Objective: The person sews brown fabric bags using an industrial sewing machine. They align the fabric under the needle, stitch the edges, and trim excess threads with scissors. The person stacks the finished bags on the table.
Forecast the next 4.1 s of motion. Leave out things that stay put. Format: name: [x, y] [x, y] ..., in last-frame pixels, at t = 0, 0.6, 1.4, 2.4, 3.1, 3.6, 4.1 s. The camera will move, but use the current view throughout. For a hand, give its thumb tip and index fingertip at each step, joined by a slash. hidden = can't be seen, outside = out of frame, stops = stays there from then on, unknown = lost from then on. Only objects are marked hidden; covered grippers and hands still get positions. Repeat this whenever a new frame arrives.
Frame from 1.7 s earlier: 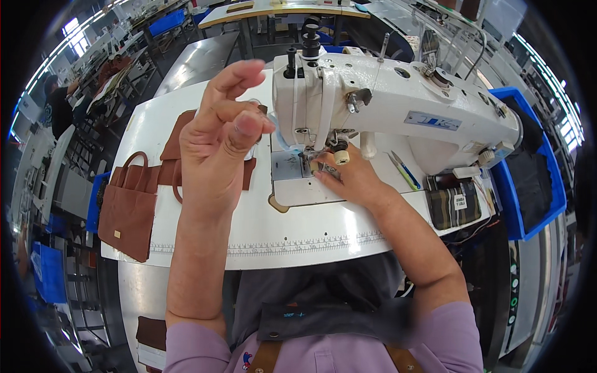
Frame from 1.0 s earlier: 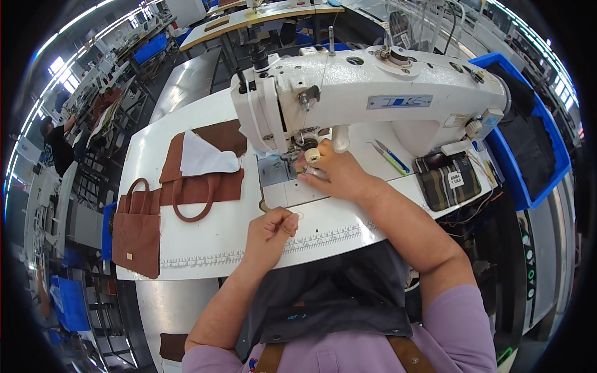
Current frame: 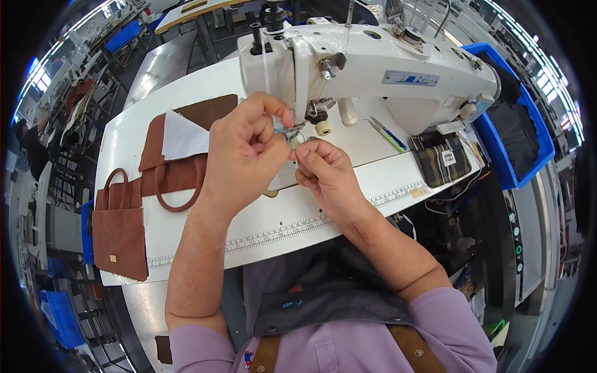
blue and green thread snips: [388, 134] [388, 134] [388, 134] [388, 134] [388, 134] [376, 136] [357, 171]
thin brown sewing thread: [293, 142] [292, 139] [285, 129] [294, 135] [327, 167] [294, 195] [302, 181]
left hand: [277, 133]/[286, 113] [277, 137]/[276, 134] [281, 128]/[271, 134] [272, 135]/[269, 134] [300, 168]/[300, 165] [287, 198]/[281, 200] [288, 186]/[285, 183]
right hand: [299, 147]/[293, 158] [302, 143]/[296, 146] [291, 132]/[290, 135] [315, 128]/[313, 134] [353, 170]/[355, 169] [368, 142]/[368, 130] [346, 165]/[346, 164]

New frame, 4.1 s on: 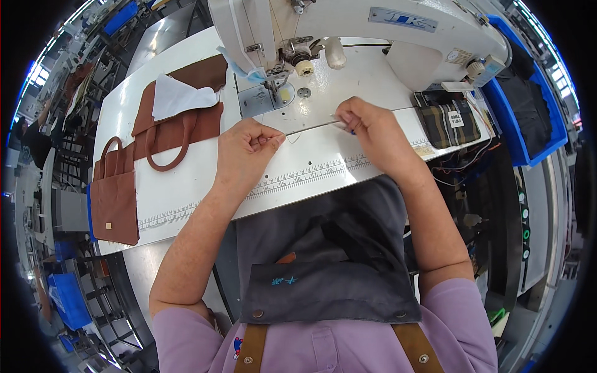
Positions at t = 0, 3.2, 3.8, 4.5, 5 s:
blue and green thread snips: [353, 124] [352, 87] stops
thin brown sewing thread: [295, 135] [271, 85] [267, 90] [268, 87] [262, 91]
left hand: [279, 140]/[277, 137] [265, 90]/[261, 87] [262, 96]/[259, 92] [262, 93]/[259, 90] [257, 94]/[250, 90]
right hand: [340, 117]/[341, 117] [522, 48]/[517, 47] [518, 48]/[513, 49] [515, 45]/[511, 47] [462, 59]/[458, 47]

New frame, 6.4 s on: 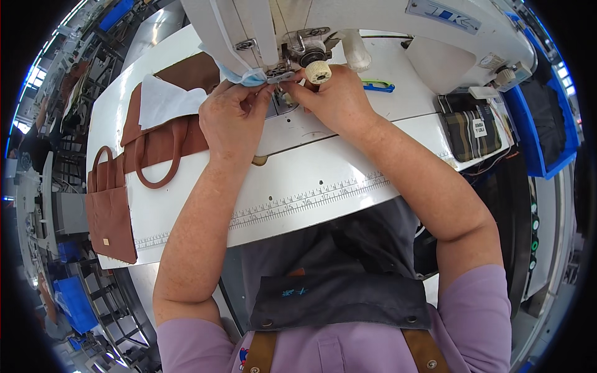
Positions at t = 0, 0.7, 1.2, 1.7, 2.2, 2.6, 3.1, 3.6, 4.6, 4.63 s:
thin brown sewing thread: [277, 86] [288, 112] [280, 116] [259, 111] [269, 126] [262, 125] [275, 128] [283, 121] stops
small blue needle threader: hidden hidden hidden hidden hidden hidden [521, 122] [332, 103] [345, 119] [346, 119]
left hand: [270, 91]/[263, 86] [278, 118]/[274, 120] [266, 123]/[268, 114] [254, 112]/[246, 121] [261, 118]/[258, 117] [255, 110]/[239, 96] [267, 116]/[267, 114] [276, 111]/[258, 98] [274, 126]/[276, 119] [275, 125]/[277, 119]
right hand: [287, 86]/[293, 85] [305, 109]/[311, 105] [302, 112]/[293, 114] [466, 113]/[460, 112] [486, 95]/[490, 97] [490, 93]/[493, 93] [523, 124]/[520, 116] [336, 108]/[331, 99] [342, 126]/[347, 116] [342, 125]/[346, 116]

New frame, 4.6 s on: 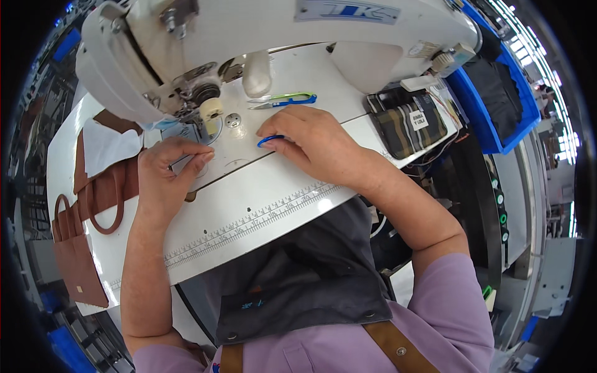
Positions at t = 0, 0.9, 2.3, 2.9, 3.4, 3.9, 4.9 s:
thin brown sewing thread: [214, 154] [176, 152] [199, 147] [191, 145] [201, 137] [203, 130] [204, 124]
small blue needle threader: [269, 140] [272, 156] [417, 117] [421, 118] [230, 122] [222, 116] [223, 115]
left hand: [204, 157]/[204, 150] [168, 152]/[167, 146] [190, 148]/[192, 139] [183, 148]/[186, 139] [197, 135]/[188, 130] [196, 136]/[196, 126] [195, 129]/[198, 124]
right hand: [265, 148]/[269, 137] [280, 165]/[286, 151] [415, 115]/[415, 109] [417, 117]/[418, 111] [241, 124]/[241, 114] [227, 114]/[230, 107] [229, 112]/[230, 107]

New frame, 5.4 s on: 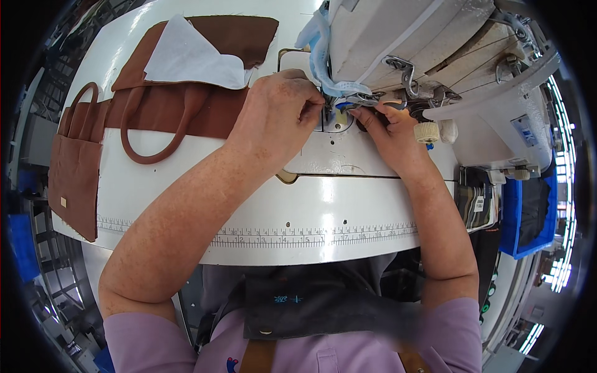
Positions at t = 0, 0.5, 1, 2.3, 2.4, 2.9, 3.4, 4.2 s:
right hand: [354, 113]/[354, 105] [356, 114]/[354, 109] [360, 112]/[349, 109] [356, 110]/[355, 109] [357, 110]/[355, 110] [354, 115]/[349, 108] [354, 116]/[350, 108] [368, 115]/[367, 107]

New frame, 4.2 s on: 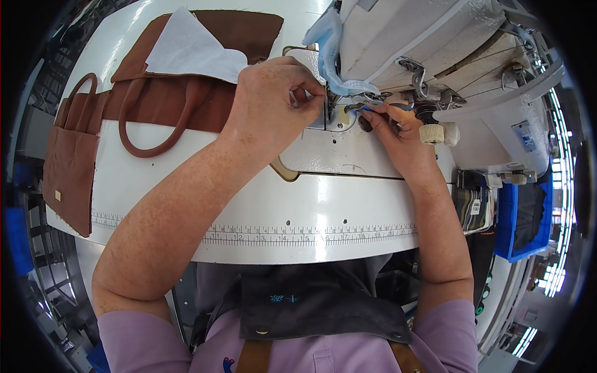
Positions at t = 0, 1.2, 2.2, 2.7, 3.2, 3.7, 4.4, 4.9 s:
small blue needle threader: [354, 107] [494, 186] hidden hidden hidden hidden hidden hidden
stack of brown bag panels with handles: hidden hidden hidden hidden hidden [110, 253] [118, 260] [153, 271]
left hand: [311, 101]/[315, 93] [319, 157]/[338, 140] [342, 150]/[338, 139] [327, 91]/[309, 88] [138, 217]/[122, 212] [82, 240]/[84, 241] [113, 228]/[98, 241] [160, 273]/[124, 254]
right hand: [368, 115]/[368, 108] [494, 190]/[495, 189] [469, 184]/[465, 182] [389, 125]/[387, 121] [390, 128]/[388, 125] [395, 123]/[394, 120] [403, 117]/[403, 110] [393, 131]/[392, 125]

